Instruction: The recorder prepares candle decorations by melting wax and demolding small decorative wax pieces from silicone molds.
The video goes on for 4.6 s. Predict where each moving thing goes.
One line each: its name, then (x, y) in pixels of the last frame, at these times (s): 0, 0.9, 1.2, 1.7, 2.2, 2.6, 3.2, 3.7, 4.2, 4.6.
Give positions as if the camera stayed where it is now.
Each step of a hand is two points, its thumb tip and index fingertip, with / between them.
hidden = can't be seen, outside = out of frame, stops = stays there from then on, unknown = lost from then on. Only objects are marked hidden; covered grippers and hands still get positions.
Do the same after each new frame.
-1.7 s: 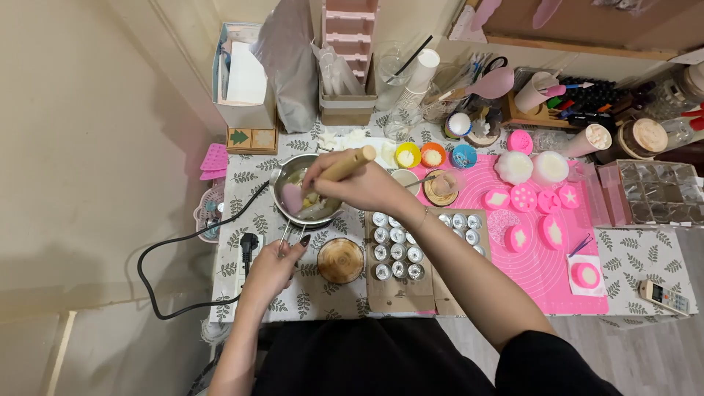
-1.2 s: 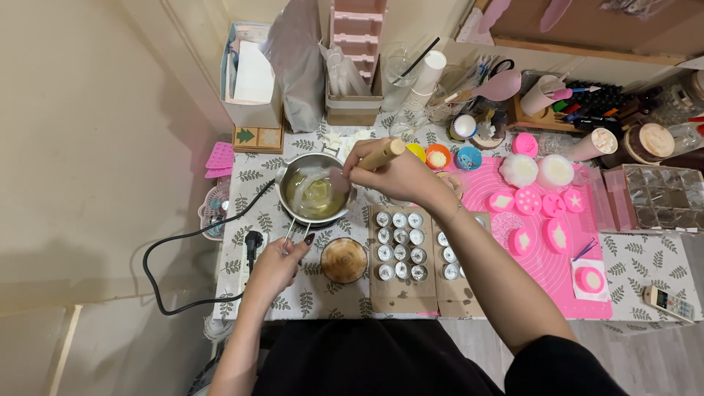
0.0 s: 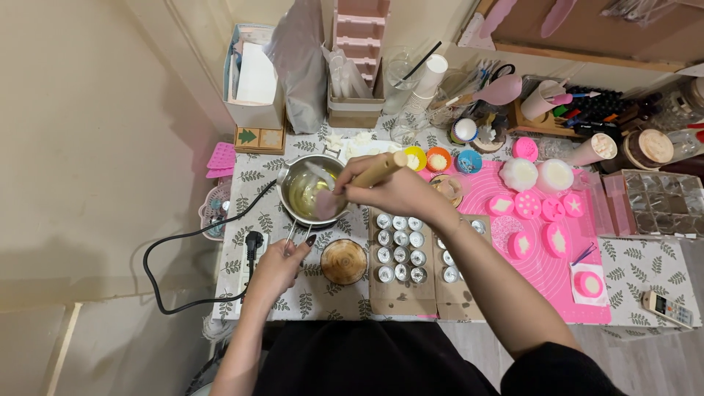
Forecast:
pink spatula with wooden handle: (359, 184) (348, 165) (349, 166) (331, 166) (346, 157) (342, 161) (325, 169) (327, 167) (330, 164) (350, 160)
right hand: (349, 194)/(340, 192) (335, 164)/(335, 161) (334, 170)/(339, 162) (312, 170)/(323, 169) (327, 158)/(337, 159) (325, 164)/(334, 163) (310, 173)/(321, 170) (309, 170)/(322, 168) (308, 169)/(322, 167) (330, 162)/(341, 167)

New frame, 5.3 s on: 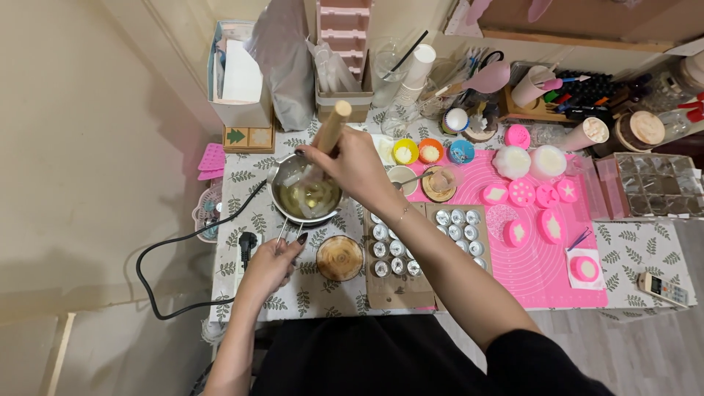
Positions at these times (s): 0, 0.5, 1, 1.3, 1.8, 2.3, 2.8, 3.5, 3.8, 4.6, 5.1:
pink spatula with wooden handle: (322, 146) (329, 148) (338, 155) (310, 156) (313, 152) (337, 154) (318, 140) (327, 161) (311, 171) (332, 156) (281, 145)
right hand: (305, 150)/(319, 149) (310, 148)/(325, 151) (322, 153)/(331, 155) (300, 166)/(307, 160) (302, 158)/(310, 150) (320, 158)/(333, 156) (304, 146)/(316, 141) (314, 164)/(323, 157) (294, 182)/(299, 165) (314, 153)/(323, 141) (275, 158)/(271, 154)

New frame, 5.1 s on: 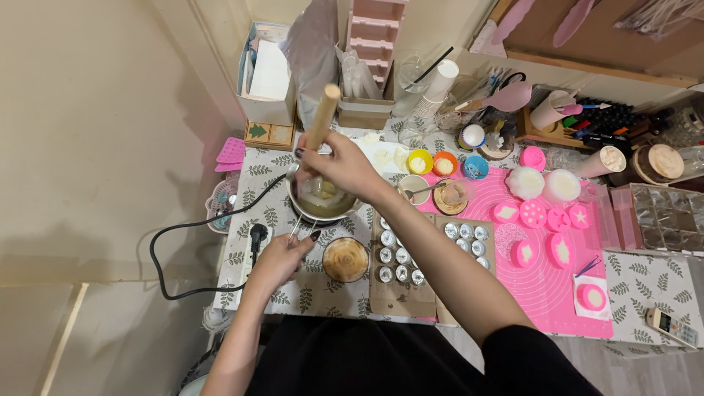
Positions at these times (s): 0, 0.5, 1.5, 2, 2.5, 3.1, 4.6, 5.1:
pink spatula with wooden handle: (312, 143) (353, 159) (368, 173) (357, 147) (360, 175) (364, 157) (355, 150) (371, 168)
right hand: (306, 154)/(302, 150) (341, 162)/(346, 153) (350, 168)/(349, 176) (347, 153)/(354, 145) (342, 170)/(337, 170) (348, 169)/(354, 164) (348, 164)/(353, 148) (351, 177)/(354, 170)

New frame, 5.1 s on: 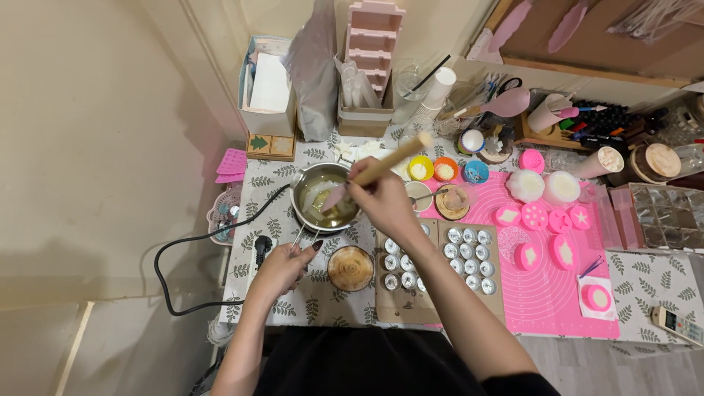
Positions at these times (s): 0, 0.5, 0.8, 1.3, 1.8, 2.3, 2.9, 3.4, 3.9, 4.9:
pink spatula with wooden handle: (370, 176) (402, 205) (396, 212) (403, 209) (412, 229) (384, 252) (402, 238) (406, 238) (405, 231) (411, 240)
white paper tissue: (269, 82) (269, 82) (269, 82) (269, 82) (269, 82) (269, 82) (270, 76) (268, 82) (256, 49) (249, 113)
left hand: (315, 249)/(298, 265) (315, 247)/(299, 264) (317, 247)/(300, 263) (316, 245)/(300, 261) (321, 253)/(286, 227) (326, 237)/(328, 239) (276, 102)/(269, 83) (272, 110)/(260, 104) (240, 56)/(241, 56) (221, 105)/(219, 98)
right hand: (351, 186)/(353, 179) (377, 205)/(376, 198) (374, 209)/(375, 203) (378, 209)/(378, 200) (391, 222)/(388, 214) (369, 241)/(366, 226) (386, 234)/(381, 222) (386, 234)/(382, 222) (389, 227)/(384, 214) (392, 233)/(386, 222)

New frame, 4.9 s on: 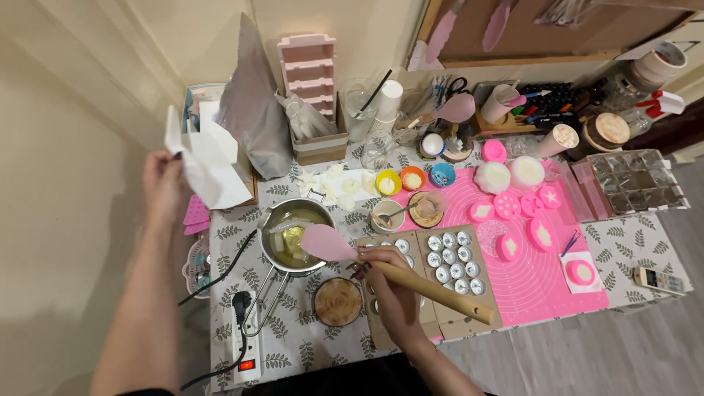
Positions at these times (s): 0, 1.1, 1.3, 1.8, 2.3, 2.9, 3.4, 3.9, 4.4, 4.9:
pink spatula with wooden handle: (391, 273) (393, 263) (395, 265) (395, 238) (392, 226) (436, 219) (469, 246) (615, 240) (613, 268) (637, 275)
white paper tissue: (206, 165) (145, 261) (171, 332) outside (348, 395) (290, 297) (469, 286) (550, 298) (656, 331) (702, 300)
left hand: (175, 162)/(171, 154) (143, 281)/(146, 283) (123, 355)/(143, 325) outside (276, 393)/(251, 389) (255, 294)/(225, 275) (370, 267)/(394, 249) (443, 273)/(453, 260) (499, 285)/(522, 267) (540, 264)/(564, 251)
right hand: (371, 268)/(362, 259) (375, 263)/(366, 252) (377, 264)/(369, 254) (386, 242)/(374, 233) (384, 230)/(371, 224) (434, 227)/(424, 215) (484, 237)/(481, 243) (628, 239)/(621, 234) (628, 275)/(625, 267) (655, 281)/(651, 277)

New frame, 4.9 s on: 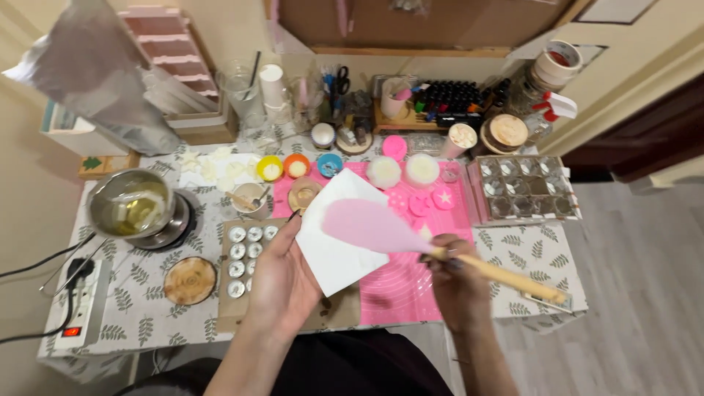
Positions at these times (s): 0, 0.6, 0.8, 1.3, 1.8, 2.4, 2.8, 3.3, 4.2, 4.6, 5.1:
pink spatula with wooden handle: (440, 253) (606, 344) (588, 352) (575, 336) (564, 337) (395, 242) (272, 203) (342, 31) (316, 96) stops
white paper tissue: (342, 236) (395, 274) (398, 294) (413, 290) (418, 285) (397, 277) stops
left hand: (292, 221)/(329, 213) (376, 247)/(391, 254) (383, 270)/(384, 281) (389, 289)/(393, 290) (402, 293)/(398, 286) (358, 286)/(372, 284) (284, 265)/(271, 240) (185, 260)/(158, 235) (184, 214)/(189, 199) (207, 189)/(201, 166) (306, 216)/(282, 178)
right hand: (454, 260)/(452, 256) (599, 341)/(597, 330) (577, 343)/(573, 331) (567, 329)/(560, 317) (557, 334)/(550, 320) (396, 257)/(384, 234) (267, 198)/(261, 186) (343, 34)/(344, 34) (319, 97)/(323, 75) (385, 217)/(386, 213) (424, 254)/(444, 238)

